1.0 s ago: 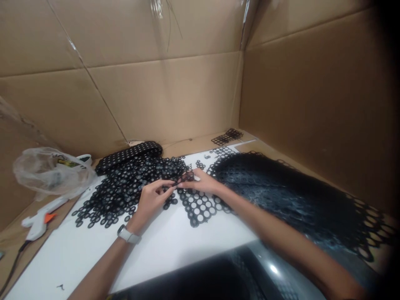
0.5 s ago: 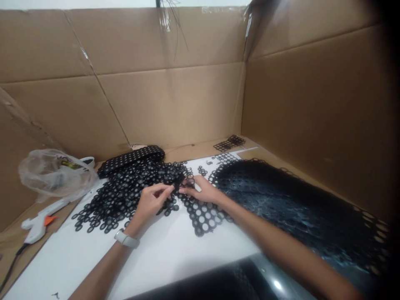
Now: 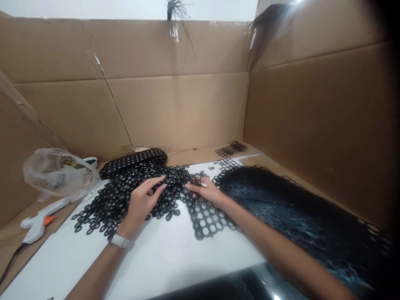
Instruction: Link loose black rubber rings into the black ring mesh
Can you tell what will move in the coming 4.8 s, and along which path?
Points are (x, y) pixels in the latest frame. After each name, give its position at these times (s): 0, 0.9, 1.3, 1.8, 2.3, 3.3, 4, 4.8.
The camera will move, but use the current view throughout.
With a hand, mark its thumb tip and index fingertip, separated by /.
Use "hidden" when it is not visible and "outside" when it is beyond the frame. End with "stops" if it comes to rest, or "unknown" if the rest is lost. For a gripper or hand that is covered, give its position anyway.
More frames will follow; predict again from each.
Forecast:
black rubber ring mesh strip: (204, 212) (197, 217) (196, 218) (196, 214) (198, 210) (190, 209) (197, 211) (188, 203)
slim white hand tool: (203, 184) (200, 195) (198, 192) (197, 192) (198, 190) (200, 193) (199, 195) (201, 186)
left hand: (164, 186)/(165, 177) (177, 198)/(181, 195) (167, 186)/(169, 190) (161, 181)/(163, 182) (153, 179)/(146, 165) (178, 199)/(180, 191) (158, 183)/(161, 185) (170, 187)/(168, 181)
right hand: (184, 185)/(187, 186) (180, 201)/(183, 193) (178, 197)/(179, 192) (179, 197)/(180, 191) (184, 200)/(184, 190) (182, 197)/(184, 193) (183, 194)/(184, 198) (183, 189)/(184, 192)

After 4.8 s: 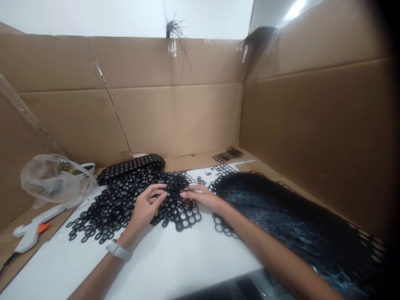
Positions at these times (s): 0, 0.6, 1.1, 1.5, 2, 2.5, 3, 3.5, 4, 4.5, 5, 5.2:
black rubber ring mesh strip: (184, 208) (187, 209) (187, 209) (188, 207) (188, 203) (188, 209) (185, 204) (188, 201) (186, 197) (185, 197) (184, 197) (185, 193)
slim white hand tool: (197, 192) (195, 197) (195, 201) (195, 202) (196, 192) (196, 202) (193, 201) (195, 193) (195, 196) (195, 199) stops
left hand: (167, 193)/(164, 186) (171, 196)/(171, 193) (173, 202)/(175, 199) (158, 191)/(161, 192) (174, 201)/(175, 192) (175, 204)/(179, 197) (163, 192)/(165, 193) (154, 187)/(155, 185) (173, 199)/(173, 193) (175, 201)/(175, 196) (170, 197)/(172, 201) (161, 189)/(163, 190)
right hand: (180, 195)/(180, 198) (177, 202)/(179, 199) (176, 202)/(178, 202) (177, 202)/(180, 202) (178, 195)/(182, 198) (180, 207)/(182, 204) (177, 205)/(179, 202) (180, 200)/(181, 197) (181, 193)/(180, 193) (182, 200)/(180, 200) stops

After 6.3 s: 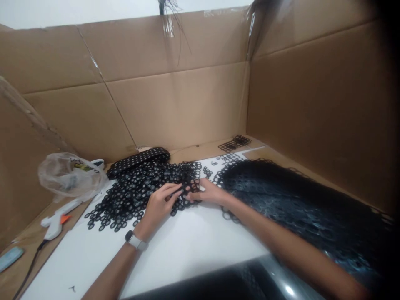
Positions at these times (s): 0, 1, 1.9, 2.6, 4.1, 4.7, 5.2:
left hand: (179, 192)/(183, 185) (167, 182)/(169, 181) (179, 191)/(180, 183) (182, 198)/(183, 197) (181, 195)/(184, 190) (182, 195)/(182, 194) (181, 194)/(182, 194)
right hand: (186, 197)/(188, 192) (187, 194)/(187, 190) (183, 197)/(186, 190) (190, 197)/(188, 201) (185, 198)/(188, 199) (185, 201)/(189, 203) (185, 199)/(188, 202)

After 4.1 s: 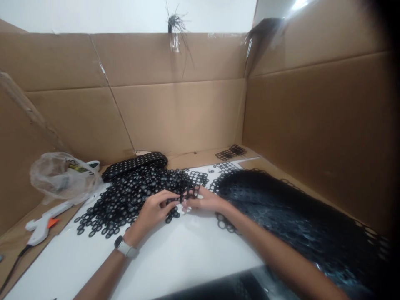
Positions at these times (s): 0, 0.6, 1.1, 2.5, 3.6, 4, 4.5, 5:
slim white hand tool: (199, 196) (200, 197) (201, 197) (200, 198) (200, 190) (198, 195) (195, 203) (215, 186)
left hand: (177, 203)/(180, 198) (179, 202)/(179, 201) (177, 201)/(178, 202) (176, 202)/(178, 202) (137, 178)/(132, 173) (174, 187)/(179, 201) (176, 191)/(175, 196) (183, 197)/(182, 201)
right hand: (182, 206)/(184, 206) (182, 209)/(186, 211) (182, 207)/(185, 210) (184, 204)/(186, 206) (183, 197)/(187, 201) (181, 203)/(184, 207) (178, 210)/(185, 220) (208, 168)/(213, 188)

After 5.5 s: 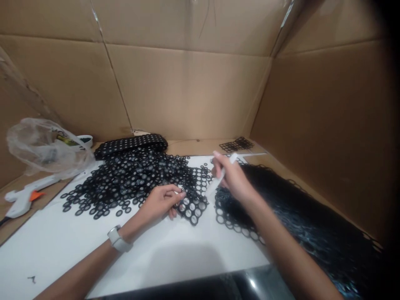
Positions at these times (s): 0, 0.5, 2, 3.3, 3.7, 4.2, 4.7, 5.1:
black rubber ring mesh strip: (194, 197) (193, 207) (193, 206) (196, 200) (195, 200) (195, 200) (184, 217) (186, 227)
slim white hand tool: (221, 173) (204, 190) (202, 202) (214, 189) (210, 193) (219, 188) (225, 172) (227, 172)
left hand: (187, 193)/(183, 197) (189, 200)/(185, 207) (187, 198)/(182, 208) (186, 202)/(190, 202) (185, 204)/(190, 203) (189, 200)/(189, 196) (189, 197)/(186, 190) (179, 228)/(170, 213)
right hand: (213, 151)/(219, 177) (197, 168)/(201, 192) (190, 188)/(200, 207) (208, 170)/(209, 195) (201, 177)/(204, 199) (213, 167)/(214, 192) (228, 155)/(223, 172) (228, 153)/(221, 171)

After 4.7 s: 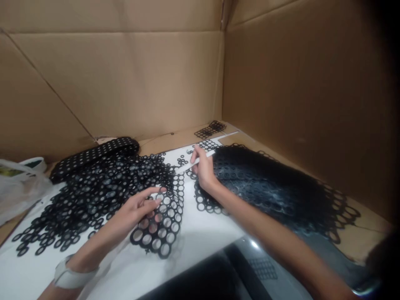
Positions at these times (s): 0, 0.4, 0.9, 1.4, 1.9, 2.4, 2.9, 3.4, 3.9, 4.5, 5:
black rubber ring mesh strip: (164, 217) (170, 225) (170, 226) (170, 227) (169, 227) (170, 226) (169, 224) (167, 223) (165, 222) stops
slim white hand tool: (196, 161) (198, 160) (183, 174) (181, 180) (178, 189) (171, 208) (170, 208) (174, 205) (171, 217) stops
left hand: (163, 196)/(164, 188) (158, 230)/(152, 216) unknown
right hand: (196, 143)/(194, 162) (195, 142)/(193, 161) (176, 158)/(180, 177) (172, 165)/(178, 183) (166, 171)/(176, 192) (150, 199)/(171, 214) (151, 197)/(172, 213) (160, 190)/(177, 210) (157, 208)/(174, 229) (156, 209)/(174, 231) (156, 201)/(175, 227)

